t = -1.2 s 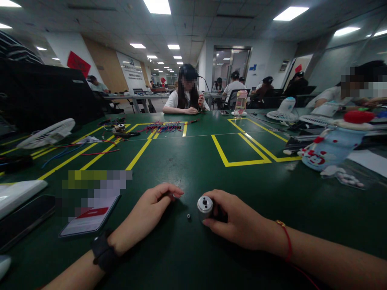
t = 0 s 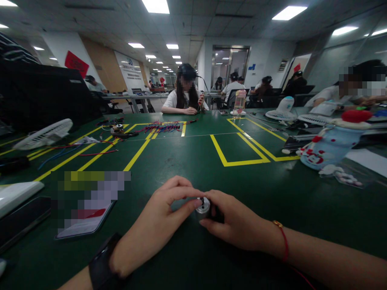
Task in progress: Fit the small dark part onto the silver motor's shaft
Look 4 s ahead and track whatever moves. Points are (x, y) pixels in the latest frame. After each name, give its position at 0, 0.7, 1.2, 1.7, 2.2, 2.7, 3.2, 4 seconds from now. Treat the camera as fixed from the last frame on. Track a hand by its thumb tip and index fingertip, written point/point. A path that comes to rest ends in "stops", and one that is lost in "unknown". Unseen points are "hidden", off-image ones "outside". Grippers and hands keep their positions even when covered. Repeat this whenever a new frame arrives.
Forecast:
small dark metal ring: (203, 198) (200, 199) (202, 200) (201, 202) (201, 202) (202, 201) (193, 196) (188, 215)
left hand: (198, 199)/(207, 196) (193, 198)/(204, 198) (194, 202)/(207, 202) (179, 189)/(187, 187) (177, 189)/(183, 187) (197, 201)/(205, 199) (190, 197)/(194, 198) (186, 214)/(191, 213)

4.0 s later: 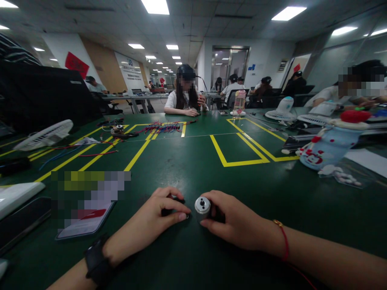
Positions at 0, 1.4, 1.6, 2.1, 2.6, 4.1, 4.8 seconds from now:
small dark metal ring: (188, 215) (188, 212) (186, 195) (201, 199) (200, 201) stops
left hand: (186, 214)/(191, 213) (187, 212)/(188, 213) (184, 196)/(188, 195) (195, 199)/(206, 200) (193, 201)/(207, 198) (173, 190)/(178, 189) (185, 196)/(189, 195)

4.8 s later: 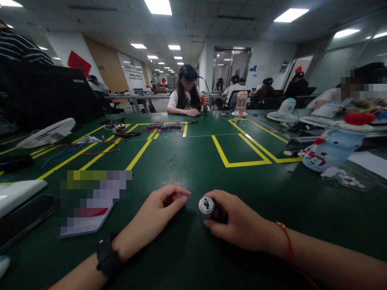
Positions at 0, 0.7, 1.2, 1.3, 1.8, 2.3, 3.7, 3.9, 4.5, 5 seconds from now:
small dark metal ring: (206, 203) (206, 199) (191, 207) (192, 211) (191, 218) (191, 218) (204, 196) (206, 200) stops
left hand: (188, 197)/(191, 196) (203, 198)/(207, 203) (190, 205)/(195, 208) (190, 209)/(195, 213) (187, 208)/(194, 208) (175, 187)/(181, 183) (198, 197)/(207, 194) (200, 200)/(212, 197) (199, 200)/(211, 200) (186, 199)/(203, 202)

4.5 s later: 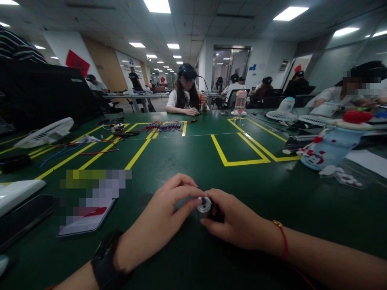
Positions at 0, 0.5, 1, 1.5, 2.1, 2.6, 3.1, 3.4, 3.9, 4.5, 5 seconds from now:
small dark metal ring: (203, 199) (203, 201) (203, 201) (203, 201) (204, 199) (191, 210) (187, 215) (187, 215) (187, 215) (192, 205) (202, 198)
left hand: (196, 199)/(208, 198) (184, 197)/(201, 201) (176, 192)/(184, 193) (190, 198)/(198, 195) (201, 196)/(206, 199) (188, 210)/(195, 211) (183, 201)/(192, 192) (175, 188)/(182, 184) (176, 197)/(185, 198) (189, 206)/(194, 206) (198, 199)/(211, 198)

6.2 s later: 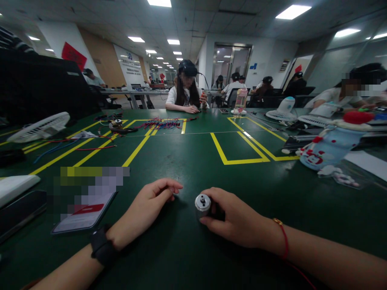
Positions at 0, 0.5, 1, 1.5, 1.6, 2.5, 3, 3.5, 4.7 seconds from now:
small dark metal ring: (203, 199) (203, 199) (203, 199) (196, 194) (190, 203) (187, 213) (187, 213) (191, 200) (202, 198)
left hand: (176, 187)/(183, 188) (178, 192)/(186, 193) (195, 197)/(204, 195) (191, 192)/(197, 197) (187, 199)/(192, 206) (170, 181)/(177, 179) (171, 197)/(179, 203) (188, 202)/(194, 201) (196, 197)/(209, 195)

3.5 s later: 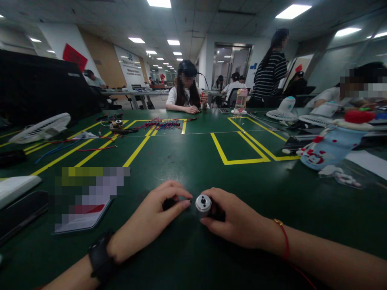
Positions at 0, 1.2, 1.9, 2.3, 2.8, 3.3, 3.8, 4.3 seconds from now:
small dark metal ring: (191, 201) (202, 199) (202, 200) (202, 200) (202, 200) (202, 200) (202, 199) (198, 192)
left hand: (188, 202)/(194, 202) (196, 198)/(209, 196) (185, 192)/(196, 192) (174, 184)/(180, 180) (175, 187)/(182, 183) (178, 189)/(184, 184) (198, 200)/(206, 194) (195, 192)/(199, 194)

